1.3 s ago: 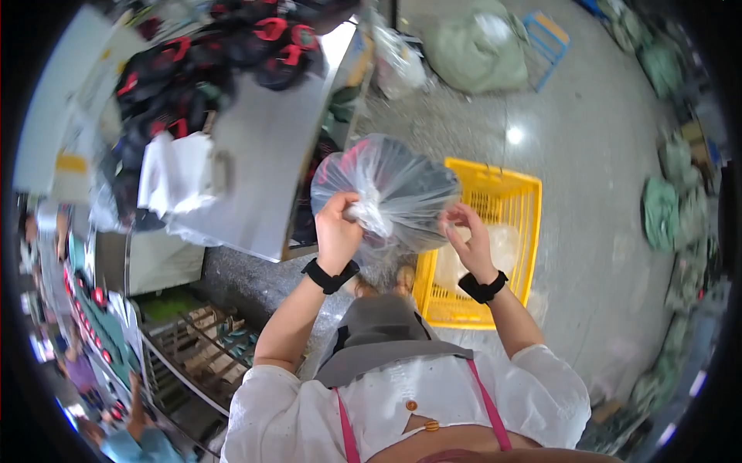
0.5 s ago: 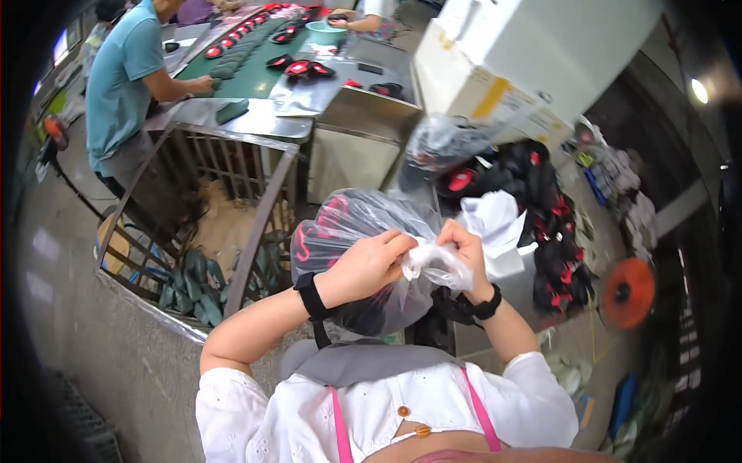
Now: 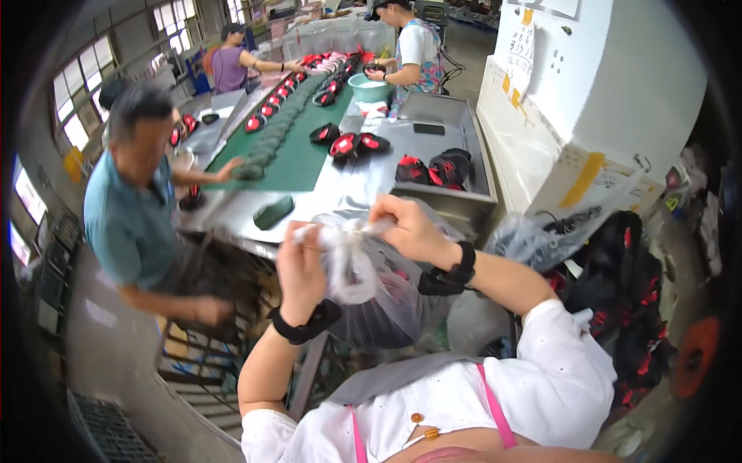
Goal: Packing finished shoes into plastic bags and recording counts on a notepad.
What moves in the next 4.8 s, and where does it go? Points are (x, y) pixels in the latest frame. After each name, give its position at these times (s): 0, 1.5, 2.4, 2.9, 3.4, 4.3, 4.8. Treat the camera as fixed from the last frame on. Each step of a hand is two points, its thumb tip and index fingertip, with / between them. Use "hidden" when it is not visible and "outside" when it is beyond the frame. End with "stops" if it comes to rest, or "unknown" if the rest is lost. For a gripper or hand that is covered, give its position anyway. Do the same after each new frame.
clear plastic bag of shoe uppers: (371, 278) (335, 169) (334, 157) (329, 166) (341, 179) (348, 190) (343, 185)
left hand: (310, 228)/(315, 235) (284, 103)/(289, 115) (272, 180)/(279, 179) (272, 191)/(265, 185) (298, 235)/(287, 233) (309, 218)/(299, 201) (344, 241)/(346, 235)
right hand: (377, 227)/(373, 224) (350, 158)/(348, 156) (382, 132)/(375, 123) (352, 163)/(352, 159) (404, 162)/(403, 161) (373, 155)/(365, 149) (396, 196)/(394, 196)

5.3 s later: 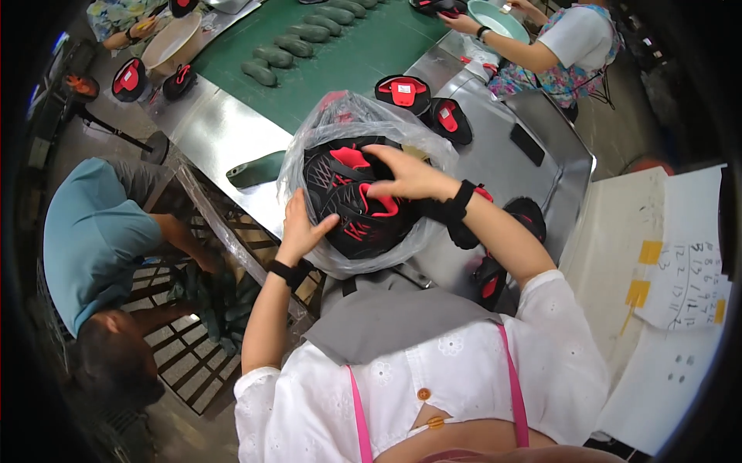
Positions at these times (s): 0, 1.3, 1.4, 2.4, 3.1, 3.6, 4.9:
black and red shoe upper: (365, 214) (389, 195) (388, 193) (295, 147) (245, 49) (247, 8) (247, 8)
black and red shoe upper: hidden hidden hidden (368, 190) (533, 155) (517, 174) (517, 174)
left hand: (333, 218)/(300, 186) (364, 223)/(355, 202) (365, 226)/(358, 205) (277, 170)/(270, 154) (236, 61)/(239, 60) (328, 184)/(323, 149) (320, 197)/(341, 180)
right hand: (373, 194)/(364, 148) (403, 154)/(401, 140) (399, 158)/(397, 144) (384, 198)/(381, 175) (477, 194)/(479, 181) (405, 173)/(406, 147) (398, 124)/(382, 114)

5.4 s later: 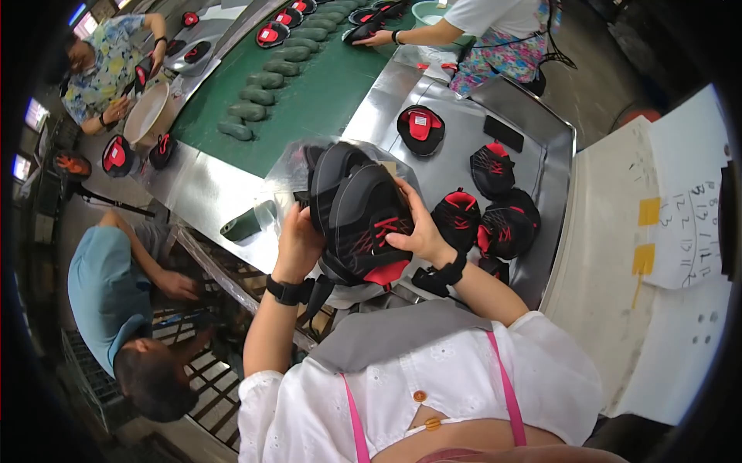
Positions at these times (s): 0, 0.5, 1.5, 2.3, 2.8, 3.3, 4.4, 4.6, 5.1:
black and red shoe upper: (334, 191) (307, 178) (322, 182) (214, 119) (216, 79) stops
black and red shoe upper: (369, 222) (381, 247) (385, 206) (445, 165) stops
black and red shoe upper: hidden hidden hidden (342, 250) (342, 250) (360, 242) (313, 194) (330, 204) (418, 236)
left hand: (312, 211)/(322, 192) (287, 207)/(290, 180) (309, 176)/(314, 160) (187, 133)/(195, 127) (318, 230)/(317, 221) (362, 245)/(341, 218) (310, 234)/(300, 206) (290, 229)/(311, 205) (385, 280)/(398, 239)
right hand: (386, 247)/(388, 185) (407, 246)/(405, 226) (412, 200)/(404, 176) (480, 182)/(490, 171) (351, 255)/(351, 243) (384, 221)/(381, 200) (373, 224)/(383, 170) (395, 210)/(367, 189) (438, 234)/(415, 197)

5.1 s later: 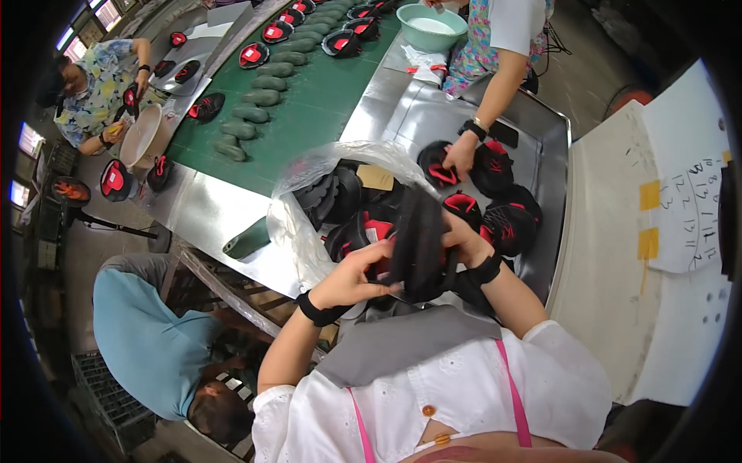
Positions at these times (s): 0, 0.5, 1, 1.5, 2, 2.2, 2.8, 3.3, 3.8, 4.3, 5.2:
black and red shoe upper: (420, 243) (506, 186) (490, 176) (490, 176) (490, 176) (490, 176) (490, 176) (490, 176) (490, 176) hidden hidden
black and red shoe upper: (357, 237) (373, 239) (362, 227) (306, 227) (318, 217) (311, 215) (250, 194) (192, 118) (215, 107) (215, 107) hidden
black and red shoe upper: hidden hidden hidden (412, 235) (386, 195) (359, 218) (281, 185) (195, 112) (221, 99) (221, 99) hidden
black and red shoe upper: hidden hidden hidden hidden hidden hidden hidden (360, 205) (371, 201) (364, 203) (387, 257)
tan tag with pen marks: (374, 177) (374, 177) (374, 177) (374, 177) (374, 177) (374, 177) (374, 177) (374, 177) (377, 182) (377, 216) (427, 262)
left hand: (390, 290)/(401, 249) (380, 270)/(385, 250) (347, 254)/(347, 241) (303, 256)/(304, 233) (311, 249)/(315, 223) (317, 242)/(325, 223) (256, 202)/(265, 196) (242, 120)/(246, 118) (366, 267)/(363, 256) (364, 250)/(348, 219) (383, 239)/(398, 221)
right hand: (440, 240)/(414, 204) (514, 193)/(520, 188) (424, 225)/(417, 203) (438, 226)/(420, 217) (418, 211)/(417, 188) (393, 226)/(384, 204) (382, 238)/(376, 218) (391, 259)/(385, 241) (387, 196)/(393, 170) (383, 228)/(382, 220) (406, 247)/(402, 231)

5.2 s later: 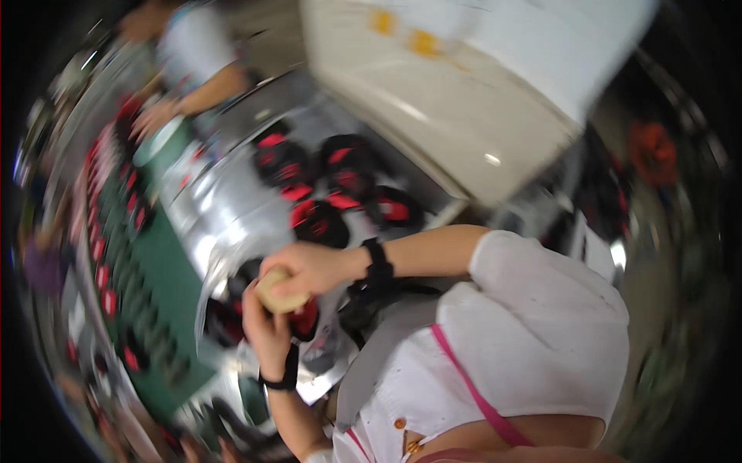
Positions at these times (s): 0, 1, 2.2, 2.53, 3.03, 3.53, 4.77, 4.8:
black and red shoe upper: (290, 310) (348, 248) (298, 316) (321, 328) (310, 313) (326, 324) (362, 285) (363, 285)
tan tag with pen marks: (281, 291) hidden (227, 313) (243, 323) (246, 310) (269, 341) hidden hidden
black thread snips: hidden (571, 255) (297, 267) (287, 254) (287, 265) (320, 271) hidden hidden
left hand: (277, 303)/(267, 283) (354, 231)/(335, 226) (240, 307)/(231, 295) (259, 309)/(263, 301) (261, 329)/(261, 301) (293, 333)/(298, 319) unknown
right hand: (276, 294)/(266, 289) (573, 255)/(574, 260) (304, 276)/(289, 268) (292, 265)/(288, 258) (302, 300)/(281, 281) (344, 281)/(312, 282) (386, 270)/(393, 251) (389, 273)/(394, 254)

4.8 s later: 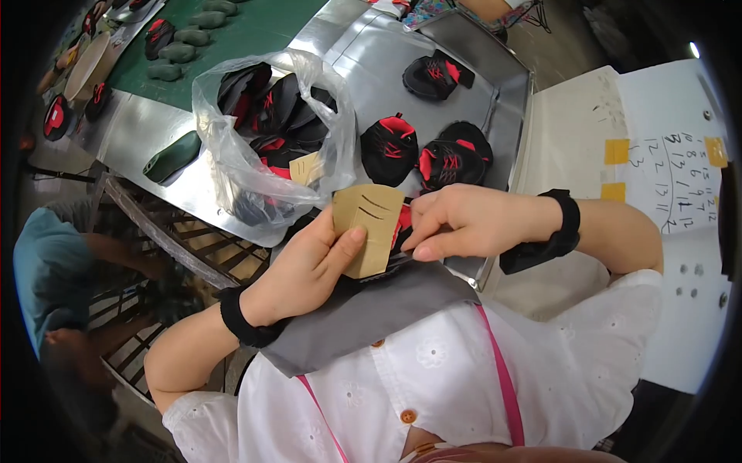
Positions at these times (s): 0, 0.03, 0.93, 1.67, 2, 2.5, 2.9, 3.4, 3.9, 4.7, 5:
black and red shoe upper: (394, 237) (395, 238) (400, 242) (367, 266) (388, 237) (374, 226) (395, 176) (398, 139) (379, 139) (284, 89) (169, 11)
tan tag with pen marks: hidden hidden (374, 221) (378, 222) (369, 212) (338, 190) (282, 151) hidden hidden hidden hidden
black thread snips: hidden hidden hidden hidden hidden (402, 234) (427, 163) (446, 105) (415, 78) (304, 31) outside
black and red shoe upper with tan tag: (288, 164) (288, 164) (288, 164) (288, 164) (288, 164) (288, 164) (288, 164) (288, 164) (292, 161) (246, 173) (239, 170)
right hand: (418, 255)/(435, 251) (416, 259)/(433, 253) (398, 261)/(403, 267) (384, 261)/(384, 265) (391, 262)/(402, 270) (399, 250)/(392, 243) (426, 171)/(422, 154) (437, 105)/(431, 97) (399, 92)/(386, 87) (292, 45)/(289, 43) outside

